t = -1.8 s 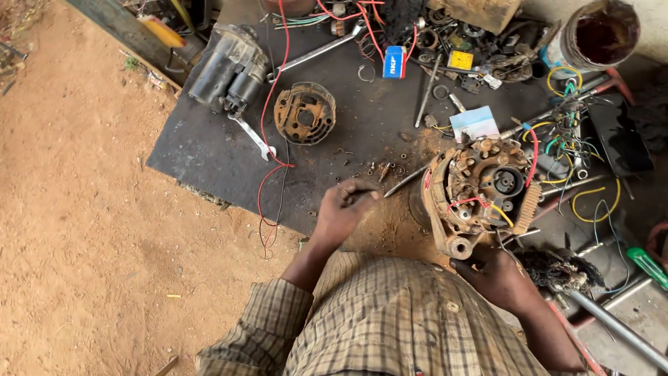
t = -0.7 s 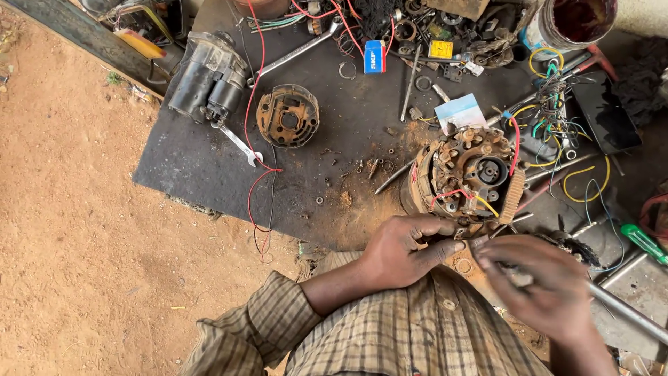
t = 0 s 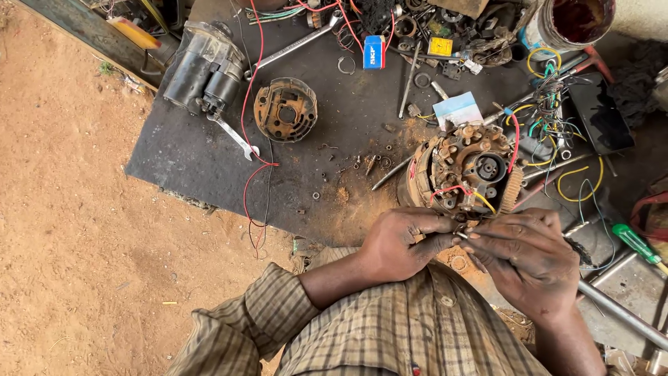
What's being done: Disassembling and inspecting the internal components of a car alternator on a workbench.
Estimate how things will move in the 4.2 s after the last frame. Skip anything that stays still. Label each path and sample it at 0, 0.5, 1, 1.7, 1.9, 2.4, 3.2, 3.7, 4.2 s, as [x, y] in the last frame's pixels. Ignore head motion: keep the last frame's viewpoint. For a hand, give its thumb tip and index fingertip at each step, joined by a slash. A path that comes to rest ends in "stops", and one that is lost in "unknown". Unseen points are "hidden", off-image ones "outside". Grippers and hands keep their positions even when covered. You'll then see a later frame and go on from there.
rusty open alternator: [462, 173] [462, 173] [462, 173] [462, 173] [462, 173] [465, 174] [466, 174] [465, 167] [460, 160]
small brush holder with screw: [462, 234] [465, 229] [460, 221] [469, 214] [462, 213] [453, 212] [455, 211] [451, 204] hidden
left hand: [457, 242]/[457, 236] [461, 243]/[461, 230] [458, 239]/[454, 242] [446, 217]/[448, 210] [441, 215]/[440, 216] [446, 222]/[431, 224] [445, 218]/[436, 209] [437, 203]/[439, 207] [436, 207]/[446, 198]
right hand: [468, 251]/[474, 238] [465, 239]/[475, 231] [466, 233]/[472, 222] [480, 225]/[514, 216] [470, 227]/[483, 215] [462, 226]/[454, 211] [461, 226]/[454, 209] [464, 218]/[463, 198] [488, 197]/[480, 175]

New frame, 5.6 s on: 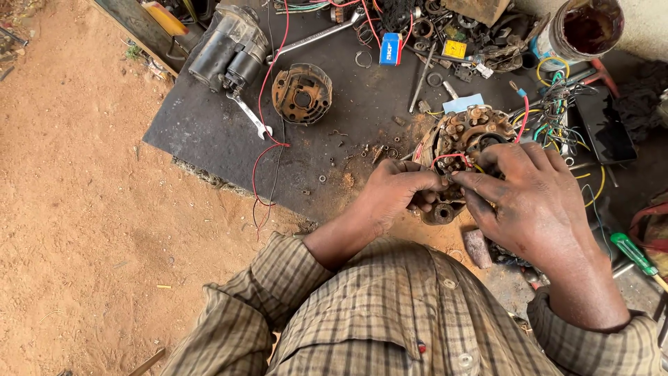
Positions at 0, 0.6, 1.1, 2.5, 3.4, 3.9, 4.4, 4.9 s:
rusty open alternator: [467, 151] [464, 151] [464, 149] [467, 160] [461, 157] [464, 160] [474, 162] [476, 162]
green-handled screwdriver: [649, 270] [649, 270] [649, 270] hidden [667, 239] outside outside outside
small brush holder with screw: [449, 182] [446, 180] [446, 179] [447, 185] hidden hidden [460, 179] [464, 183]
left hand: [436, 179]/[438, 189] [435, 176]/[439, 185] [432, 178]/[434, 186] [432, 183]/[432, 182] [427, 182]/[426, 170] [429, 184]/[425, 174] [440, 176]/[439, 172] [446, 175]/[443, 173]
right hand: [471, 198]/[461, 176] [467, 197]/[457, 176] [466, 196]/[455, 176] [575, 130]/[629, 106] [621, 238]/[636, 216] [660, 227]/outside outside outside

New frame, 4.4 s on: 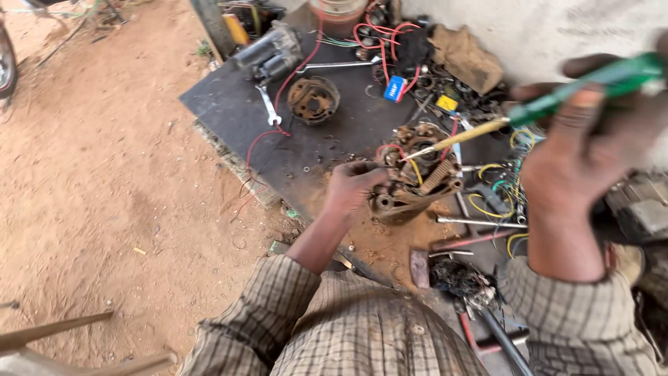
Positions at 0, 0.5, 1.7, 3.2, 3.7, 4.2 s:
rusty open alternator: [415, 173] [417, 174] [419, 173] [405, 158] stops
green-handled screwdriver: [527, 115] [473, 115] [429, 120] [403, 47] [442, 95] [385, 60]
small brush holder with screw: [397, 175] [400, 180] [400, 178] [392, 162] stops
right hand: [595, 95]/[609, 73] [506, 98]/[552, 55] [452, 106]/[462, 64] [421, 88]/[432, 19] [478, 90]/[505, 33] [415, 70]/[429, 17]

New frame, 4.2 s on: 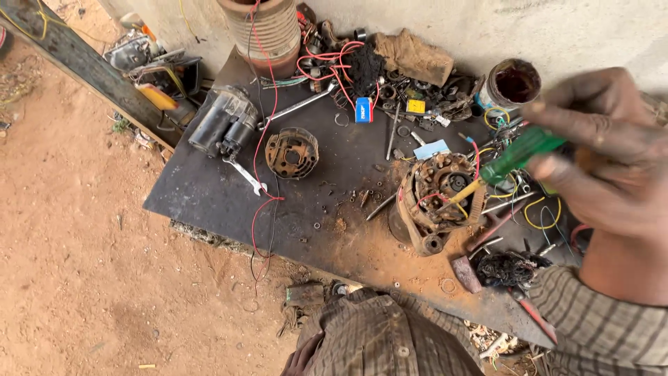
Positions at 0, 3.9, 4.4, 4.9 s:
rusty open alternator: [438, 198] [462, 198] stops
green-handled screwdriver: [496, 170] [536, 188] [530, 196] [529, 191]
small brush holder with screw: [438, 212] [456, 220] [458, 219] [461, 218]
left hand: outside/[322, 355] [457, 230]/[428, 182] [452, 226]/[427, 183] [449, 227]/[428, 183]
right hand: [519, 165]/[533, 120] [582, 171]/[575, 164] [558, 196]/[555, 187] unknown

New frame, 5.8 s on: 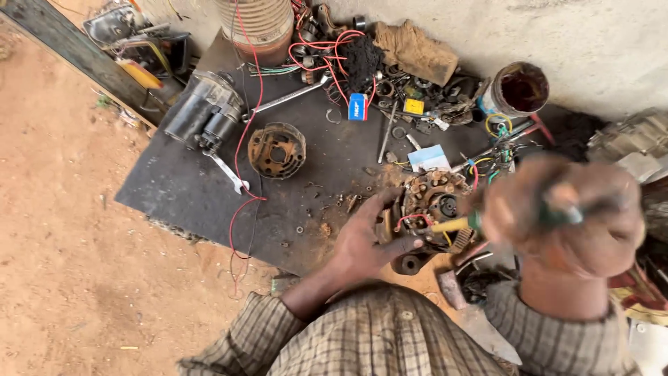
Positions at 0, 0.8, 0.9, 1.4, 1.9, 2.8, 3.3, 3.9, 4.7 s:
green-handled screwdriver: [480, 221] [484, 172] [490, 173] [485, 177] [478, 174] [492, 189] [475, 182] [480, 202] [571, 189]
left hand: [416, 241]/[396, 190] [463, 215]/[444, 190] [457, 219]/[451, 203] [451, 225]/[436, 188] [457, 220]/[451, 155] [440, 220]/[438, 166] [410, 222]/[407, 227] [411, 219]/[408, 213] [412, 221]/[407, 218]
right hand: [592, 226]/[562, 207] [445, 194]/[466, 147] [456, 192]/[474, 148] [453, 206]/[461, 161] [453, 202]/[468, 149] [447, 213]/[457, 192] [448, 213]/[449, 190] [452, 220]/[453, 203] [548, 199]/[552, 192]

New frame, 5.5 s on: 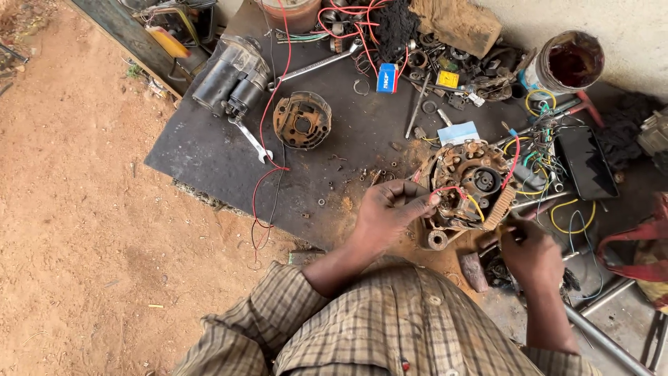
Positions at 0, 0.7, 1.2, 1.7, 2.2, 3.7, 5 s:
small brush holder with screw: [443, 206] [442, 216] [453, 229] [463, 252] [465, 254] [446, 247] [464, 235]
left hand: [431, 202]/[430, 197] [430, 221]/[435, 218] [439, 241]/[439, 235] [425, 237]/[429, 232] [316, 195]/[315, 186] [435, 245]/[439, 235] [451, 237]/[454, 229]
right hand: [506, 230]/[513, 223] [450, 234]/[445, 216] [456, 241]/[453, 234] [455, 266]/[459, 265] [464, 264]/[477, 265] [444, 266]/[451, 252] [469, 248]/[474, 238]

